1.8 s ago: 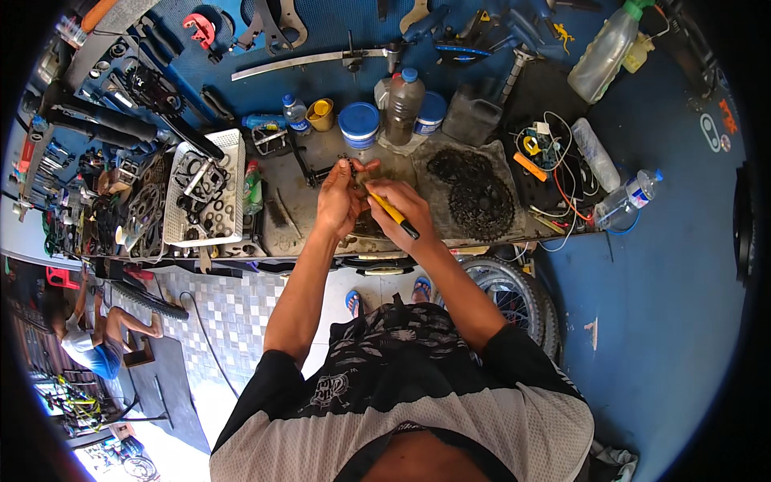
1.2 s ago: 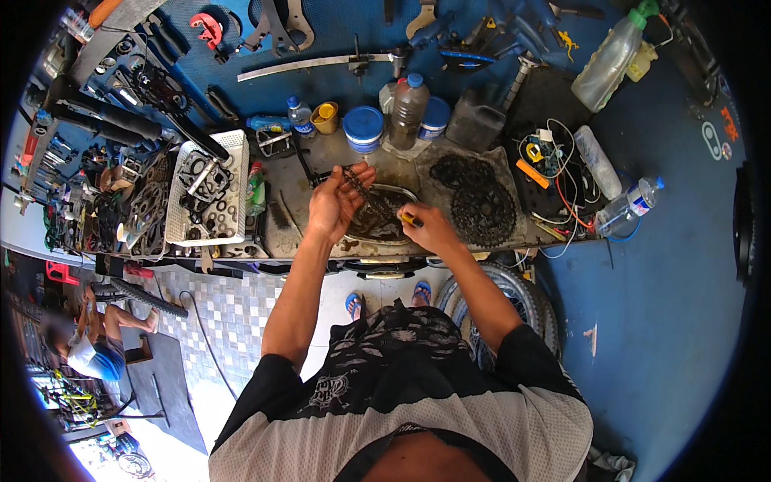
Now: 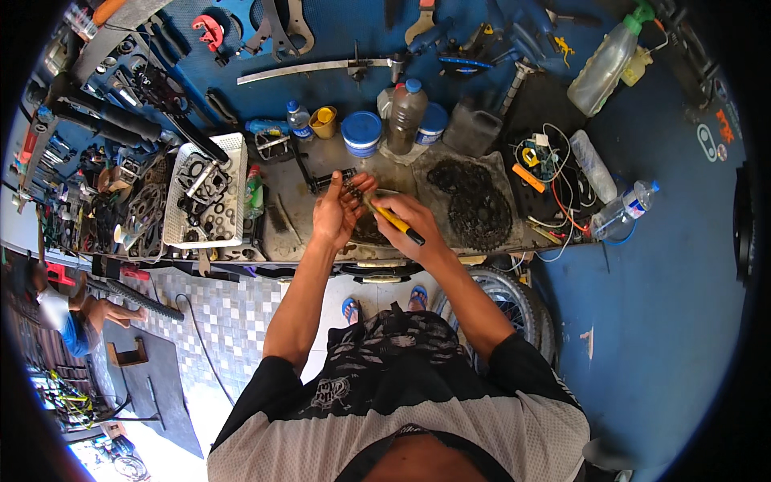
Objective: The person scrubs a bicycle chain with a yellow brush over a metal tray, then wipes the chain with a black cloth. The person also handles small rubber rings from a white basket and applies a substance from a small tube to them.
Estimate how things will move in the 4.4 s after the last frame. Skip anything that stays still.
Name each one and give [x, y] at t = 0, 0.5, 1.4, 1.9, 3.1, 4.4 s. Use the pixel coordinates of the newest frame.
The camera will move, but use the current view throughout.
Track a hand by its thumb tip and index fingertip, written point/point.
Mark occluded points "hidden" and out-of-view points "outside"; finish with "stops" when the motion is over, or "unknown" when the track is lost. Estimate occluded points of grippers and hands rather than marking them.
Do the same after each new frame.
yellow brush with black tip: [394, 219] [385, 217] [401, 216] [391, 206] [394, 202] [400, 224]
left hand: [334, 172]/[364, 175] [346, 171]/[372, 173] [336, 172]/[361, 176] [351, 175]/[372, 179] [341, 168]/[366, 165] [345, 170]/[368, 173]

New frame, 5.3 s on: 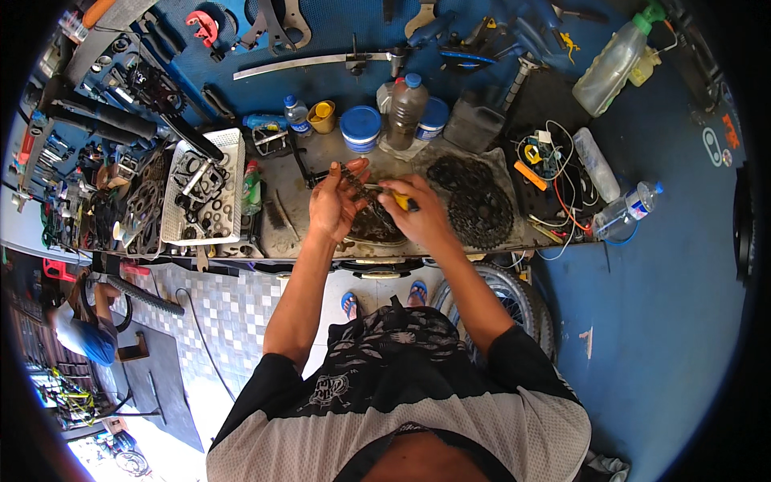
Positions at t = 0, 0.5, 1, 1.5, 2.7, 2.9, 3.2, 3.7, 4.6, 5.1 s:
yellow brush with black tip: [402, 201] [403, 218] [408, 218] [395, 216] [388, 215] [388, 215] [390, 218] [392, 204] [404, 212] [391, 209]
right hand: [386, 201]/[384, 184] [386, 215]/[390, 203] [406, 222]/[400, 207] [377, 212]/[371, 194] [375, 212]/[372, 196] [374, 214]/[371, 197] [374, 214]/[370, 196] [382, 207]/[380, 190] [399, 216]/[394, 205] [376, 212]/[370, 196]

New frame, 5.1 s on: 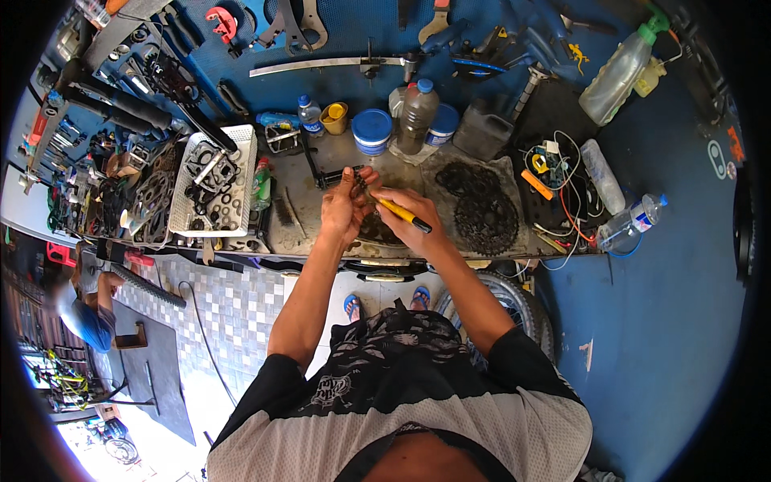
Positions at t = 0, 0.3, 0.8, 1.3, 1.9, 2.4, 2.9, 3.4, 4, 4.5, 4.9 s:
bicycle chain: [361, 193] [360, 193] [363, 188] [366, 195] [365, 196] [366, 189] [365, 197] [360, 189] [381, 195] [373, 201] [372, 202]
yellow brush with black tip: [399, 211] [402, 219] [403, 216] [415, 217] [414, 212] [397, 213] [398, 204] [398, 220] [404, 215] [430, 206] [405, 203]
left hand: [344, 168]/[367, 170] [345, 167]/[369, 170] [347, 163]/[371, 168] [331, 164]/[358, 167] [348, 170]/[359, 164] [343, 162]/[372, 160] [349, 162]/[370, 162] [346, 167]/[369, 165] [365, 175]/[377, 173] [349, 176]/[367, 176] [346, 172]/[364, 174]
right hand: [383, 213]/[378, 197] [385, 213]/[381, 197] [388, 213]/[385, 197] [400, 216]/[397, 203] [407, 218]/[406, 207] [381, 207]/[378, 191] [382, 204]/[380, 190] [380, 211]/[379, 197] [392, 211]/[397, 201] [415, 211]/[416, 198] [391, 209]/[391, 201]

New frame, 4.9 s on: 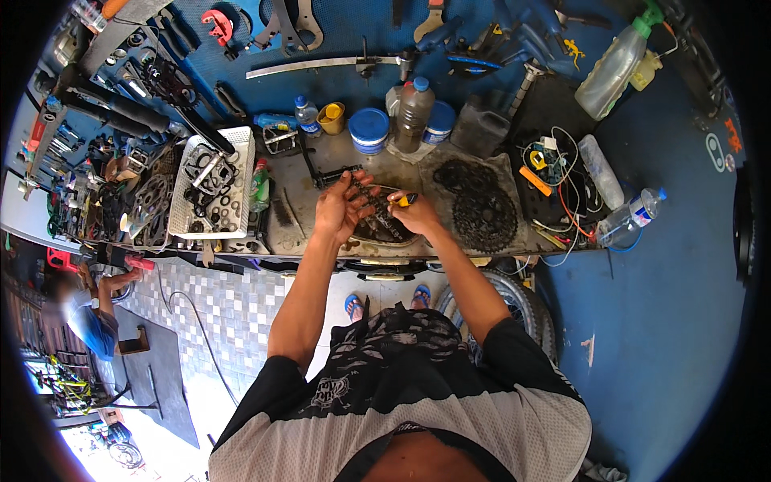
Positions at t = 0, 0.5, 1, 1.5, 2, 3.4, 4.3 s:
bicycle chain: [370, 201] [365, 197] [365, 202] [357, 186] [363, 191] [372, 197] [366, 187]
yellow brush with black tip: [404, 201] [407, 196] [391, 199] [401, 222] [397, 213] [403, 212] [377, 194]
right hand: [390, 207]/[389, 200] [392, 202]/[390, 186] [383, 206]/[381, 188] [384, 215]/[381, 199] [386, 214]/[384, 200] [382, 212]/[391, 206] [376, 196]/[375, 186]

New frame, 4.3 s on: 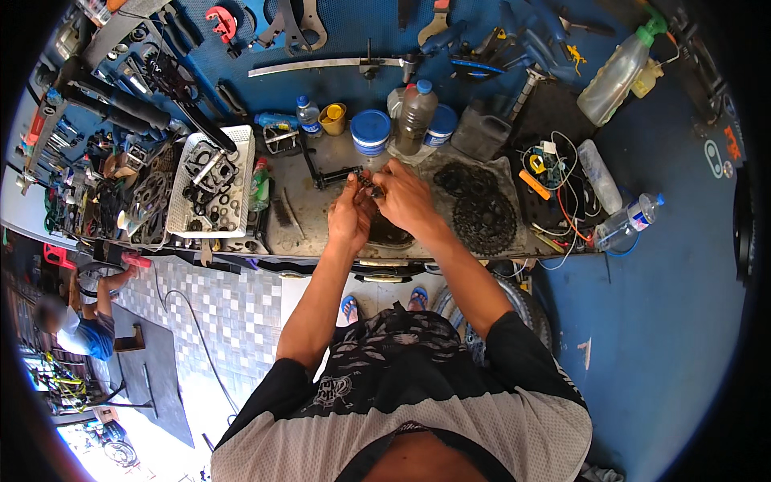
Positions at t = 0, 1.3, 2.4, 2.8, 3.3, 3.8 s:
bicycle chain: [366, 184] [359, 192] [361, 180] [361, 192] [380, 214] [385, 219]
yellow brush with black tip: [377, 192] [387, 191] [405, 207] [413, 202] [409, 166] [381, 165]
left hand: [350, 176]/[364, 173] [340, 156]/[356, 158] [342, 157]/[359, 164] [345, 170]/[359, 171] [364, 199]/[371, 193] [370, 213]/[375, 206]
right hand: [377, 193]/[376, 183] [380, 200]/[372, 178] [390, 206]/[385, 190] [401, 204]/[404, 195] [378, 175]/[399, 179] [355, 178]/[375, 181]

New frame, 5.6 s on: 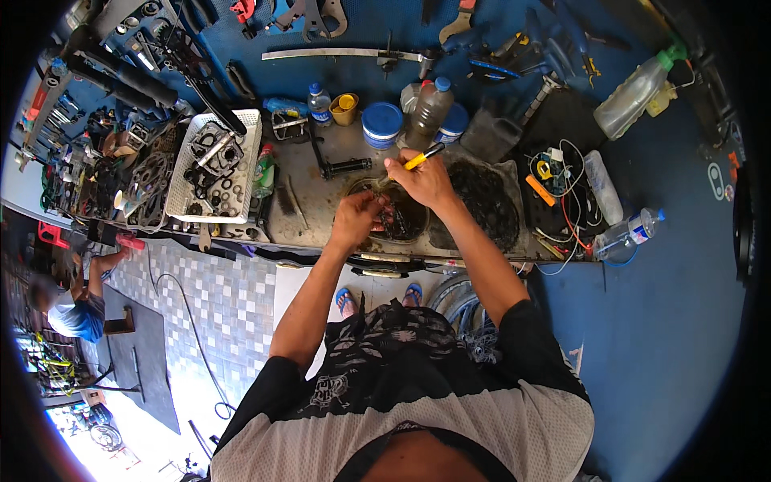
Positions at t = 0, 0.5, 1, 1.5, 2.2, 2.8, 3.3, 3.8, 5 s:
bicycle chain: [390, 214] [387, 210] [386, 207] [385, 200] [389, 145] [343, 123] [388, 144] [423, 95] [450, 160]
yellow brush with black tip: [414, 161] [411, 153] [421, 156] [430, 196] [422, 205] [425, 211] stops
left hand: [381, 200]/[385, 201] [382, 197]/[384, 199] [383, 193]/[385, 194] [378, 177]/[383, 173] [384, 103]/[387, 100] [306, 56]/[313, 53] [345, 145]/[347, 146] [388, 178]/[381, 178] [452, 149]/[453, 135]
right hand: [382, 167]/[399, 176] [385, 153]/[392, 161] [392, 154]/[405, 166] [413, 194]/[419, 186] [417, 213]/[421, 196] [380, 189]/[387, 186] [398, 120]/[405, 117] [432, 50]/[438, 48] [452, 191]/[465, 171]

